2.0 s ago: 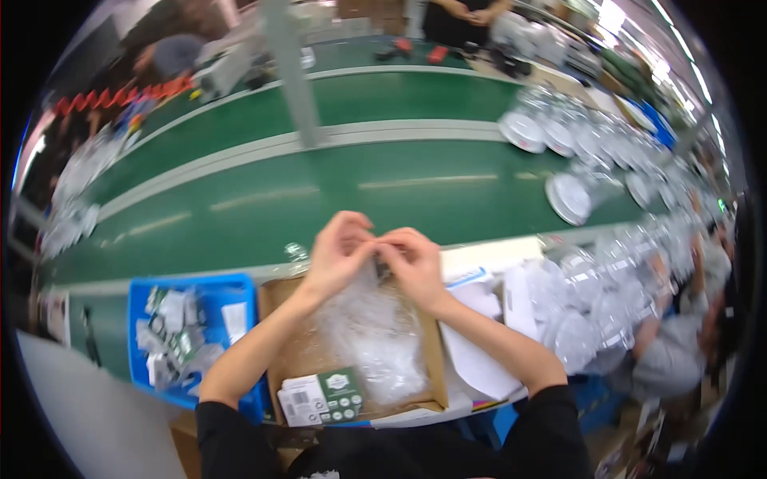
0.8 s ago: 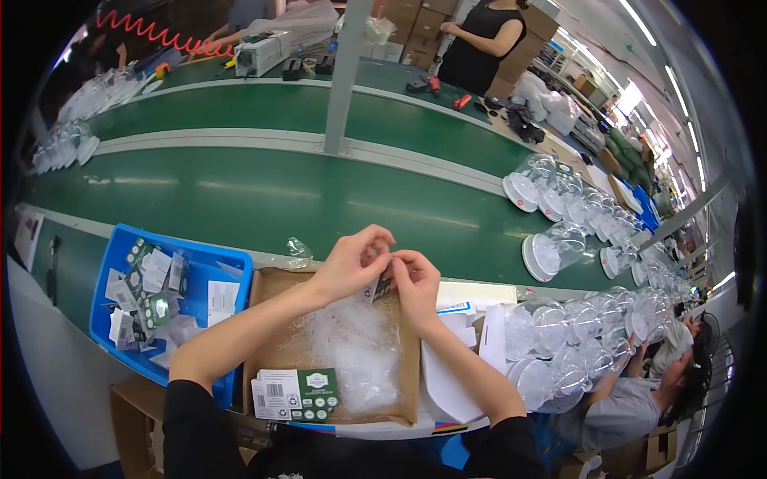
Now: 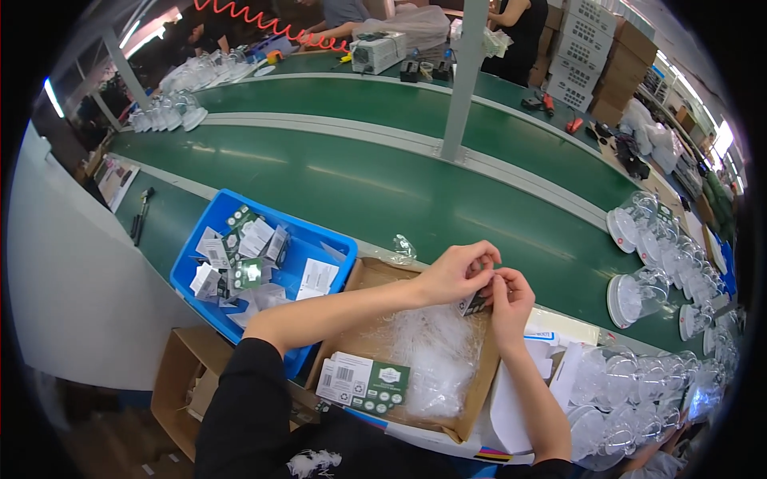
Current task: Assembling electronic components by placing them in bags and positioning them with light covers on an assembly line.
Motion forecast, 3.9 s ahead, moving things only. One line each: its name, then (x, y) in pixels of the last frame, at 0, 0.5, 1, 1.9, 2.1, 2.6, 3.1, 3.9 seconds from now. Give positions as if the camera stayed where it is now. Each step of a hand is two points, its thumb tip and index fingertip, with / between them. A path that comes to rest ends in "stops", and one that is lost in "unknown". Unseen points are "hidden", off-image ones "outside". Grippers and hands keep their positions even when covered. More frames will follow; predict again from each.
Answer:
green and white hang tag: (475, 302) (463, 295) (457, 295) (447, 295) (454, 301) (430, 294) (516, 222) (507, 261)
left hand: (491, 272)/(495, 262) (484, 257)/(488, 239) unknown
right hand: (496, 276)/(493, 273) (487, 276)/(482, 274) (477, 274)/(475, 273) (475, 279)/(473, 276) (475, 282)/(473, 278) (472, 275)/(469, 271) (534, 242)/(529, 239) (547, 253)/(545, 252)

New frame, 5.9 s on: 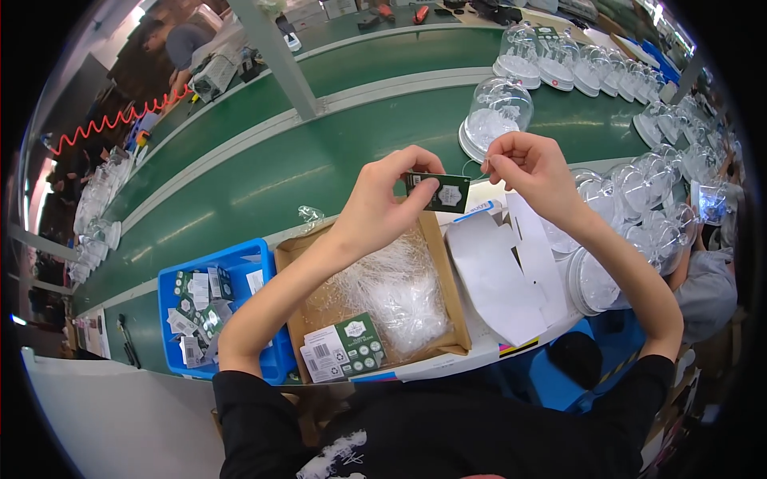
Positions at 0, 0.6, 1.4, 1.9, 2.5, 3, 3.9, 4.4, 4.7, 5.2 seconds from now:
green and white hang tag: (439, 193) (480, 184) (489, 105) (467, 102) (459, 107) (451, 108) (404, 70) (367, 34) (362, 34) (365, 12)
clear dome light with white base: (495, 120) (495, 120) (495, 120) (495, 120) (495, 120) (444, 129) (429, 105) (365, 44) (350, 52) (342, 56)
left hand: (432, 185)/(437, 173) (463, 176)/(467, 161) (474, 94)/(472, 81) (458, 92)/(452, 71) (481, 89)/(477, 83) (468, 90)/(464, 80) (413, 53)/(414, 49) (362, 20)/(351, 16) (352, 20)/(347, 15) (378, 70)/(381, 49)
right hand: (494, 159)/(489, 161) (501, 127)/(501, 127) (495, 76)/(496, 74) (489, 87)/(493, 86) (487, 87)/(492, 81) (488, 96)/(494, 92) (530, 310)/(531, 303) (541, 312)/(542, 304) (549, 310)/(551, 302) (543, 309)/(542, 302)

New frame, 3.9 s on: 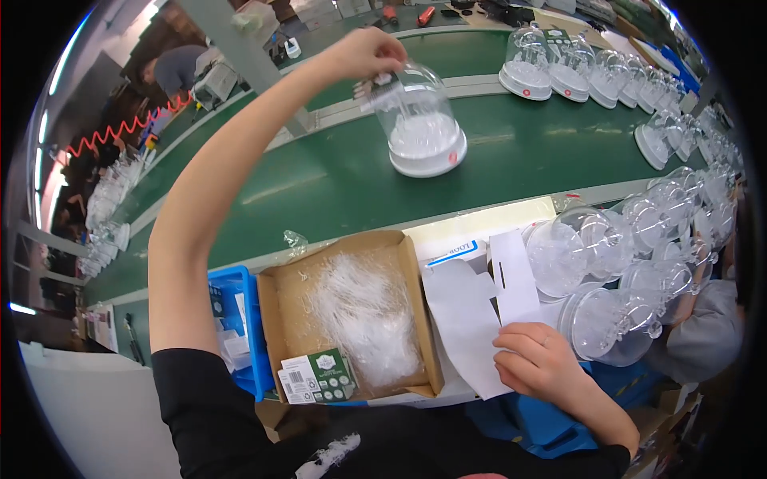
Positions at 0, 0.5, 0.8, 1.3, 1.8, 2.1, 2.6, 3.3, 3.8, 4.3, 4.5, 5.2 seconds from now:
green and white hang tag: (379, 90) (352, 44) (351, 42) (352, 18) hidden hidden hidden hidden hidden hidden hidden hidden
clear dome light with white base: (418, 122) (360, 50) (349, 58) (342, 62) (342, 62) (342, 62) hidden hidden hidden hidden hidden hidden
green and white hang tag: (316, 376) (316, 376) (316, 376) (316, 376) (316, 376) (316, 376) (320, 374) (316, 332) (311, 348) (312, 332) (313, 318) (318, 300)
thin clear plastic tag fastener: hidden hidden hidden hidden hidden hidden hidden (370, 276) (357, 318) (360, 293) (359, 292) (356, 289)
left hand: (396, 66)/(399, 60) (350, 27)/(339, 23) (343, 27)/(338, 21) (368, 81)/(371, 58) (339, 296)/(348, 281) (329, 297)/(325, 291) (327, 359)/(321, 345) (324, 314)/(338, 293) (319, 335)/(336, 321) (313, 328)/(332, 305) (319, 312)/(327, 295) (316, 293)/(313, 273)
right hand: (504, 363)/(503, 358) (516, 365)/(517, 359) (526, 362)/(528, 356) (519, 361)/(518, 355) (432, 353)/(423, 349) (367, 294)/(365, 277) (375, 277)/(383, 275) (371, 277)/(372, 274) (365, 315)/(368, 314) (362, 294)/(359, 289) (357, 310)/(347, 310) (356, 323)/(345, 322)

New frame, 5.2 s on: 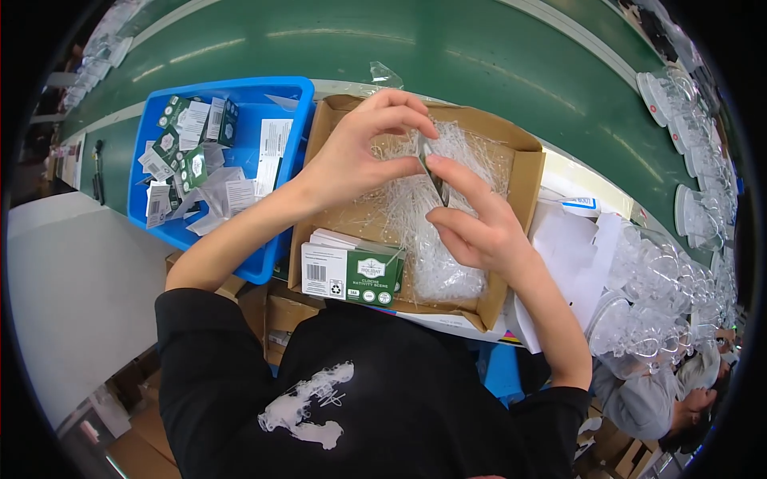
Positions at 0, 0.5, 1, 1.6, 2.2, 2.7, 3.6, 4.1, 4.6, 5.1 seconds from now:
green and white hang tag: (431, 171) (403, 176) (387, 199) (403, 224) (421, 196) (421, 198) (416, 198) (418, 204) (411, 199) (403, 205)
thin clear plastic tag fastener: (463, 176) (461, 172) (454, 172) (445, 191) (451, 191) (447, 188) (443, 183) stops
left hand: (418, 158)/(430, 133) (413, 149)/(431, 148) (416, 159)/(408, 168) (435, 192)/(430, 191) (427, 174)/(433, 175) (427, 177)/(432, 180) (427, 182)/(433, 175) (427, 196)/(433, 183) (419, 179)/(420, 171) (417, 170)/(413, 166)
right hand: (446, 218)/(442, 213) (468, 175)/(467, 168) (460, 177)/(460, 169) (450, 199)/(453, 193) (458, 193)/(462, 188) (453, 193)/(457, 188) (448, 195)/(452, 188) (448, 198)/(452, 175) (463, 183)/(458, 175) (473, 178)/(460, 174)

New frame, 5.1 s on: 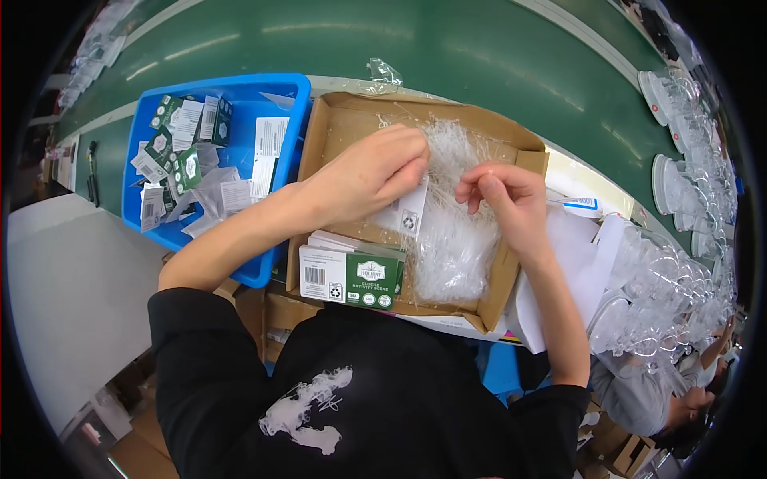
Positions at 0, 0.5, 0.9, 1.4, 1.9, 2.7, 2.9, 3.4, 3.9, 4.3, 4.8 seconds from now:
green and white hang tag: (404, 208) (419, 213) (409, 229) (414, 240) (419, 223) (415, 232) (411, 229) (414, 233) (415, 233) (417, 232) (441, 179)
thin clear plastic tag fastener: (445, 181) (443, 189) (433, 191) (449, 198) (444, 193) (438, 198) (438, 196) (438, 200) (435, 199) (437, 197) (461, 158)
left hand: (417, 171)/(413, 167) (430, 186)/(427, 179) (430, 176)/(428, 176) (435, 190)/(446, 191) (431, 188)/(438, 166) (428, 199)/(440, 174) (426, 195)/(437, 169) (429, 202)/(444, 180) (429, 200)/(430, 183) (430, 200)/(417, 188) (413, 200)/(427, 149)
right hand: (475, 180)/(461, 176) (457, 195)/(447, 183) (453, 202)/(439, 192) (453, 200)/(444, 190) (461, 188)/(454, 181) (444, 207)/(445, 197) (447, 202)/(444, 194) (447, 203)/(445, 196) (444, 204)/(441, 197) (444, 204)/(443, 194) (484, 155)/(475, 149)

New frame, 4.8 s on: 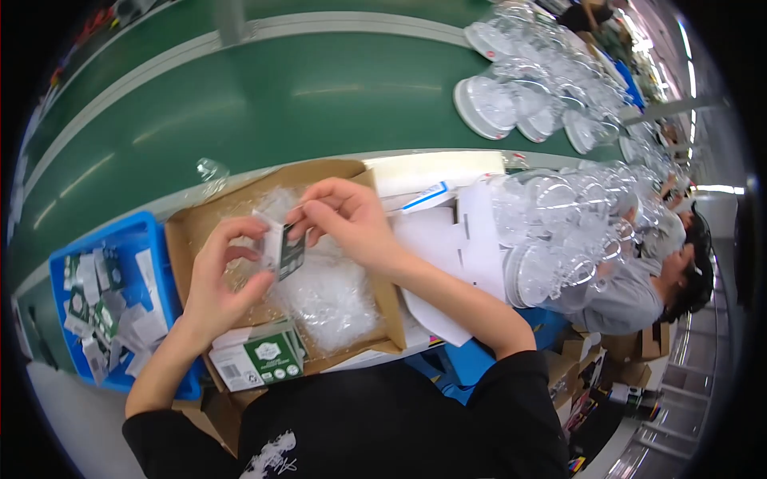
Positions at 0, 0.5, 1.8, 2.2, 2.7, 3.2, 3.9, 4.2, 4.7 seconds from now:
green and white hang tag: (283, 248) (274, 268) (272, 264) (275, 263) (272, 270) (274, 269) (271, 272) (269, 272) (264, 263)
left hand: (269, 277)/(260, 229) (256, 269)/(263, 244) (267, 262)/(276, 243) (259, 263)/(267, 249) (258, 266)/(267, 251) (259, 267)/(269, 253) (254, 267)/(264, 252) (253, 269)/(263, 253) (250, 258)/(257, 236)
right hand: (310, 207)/(301, 205) (301, 222)/(294, 227) (308, 224)/(304, 227) (297, 233)/(294, 236) (294, 236)/(291, 238) stops

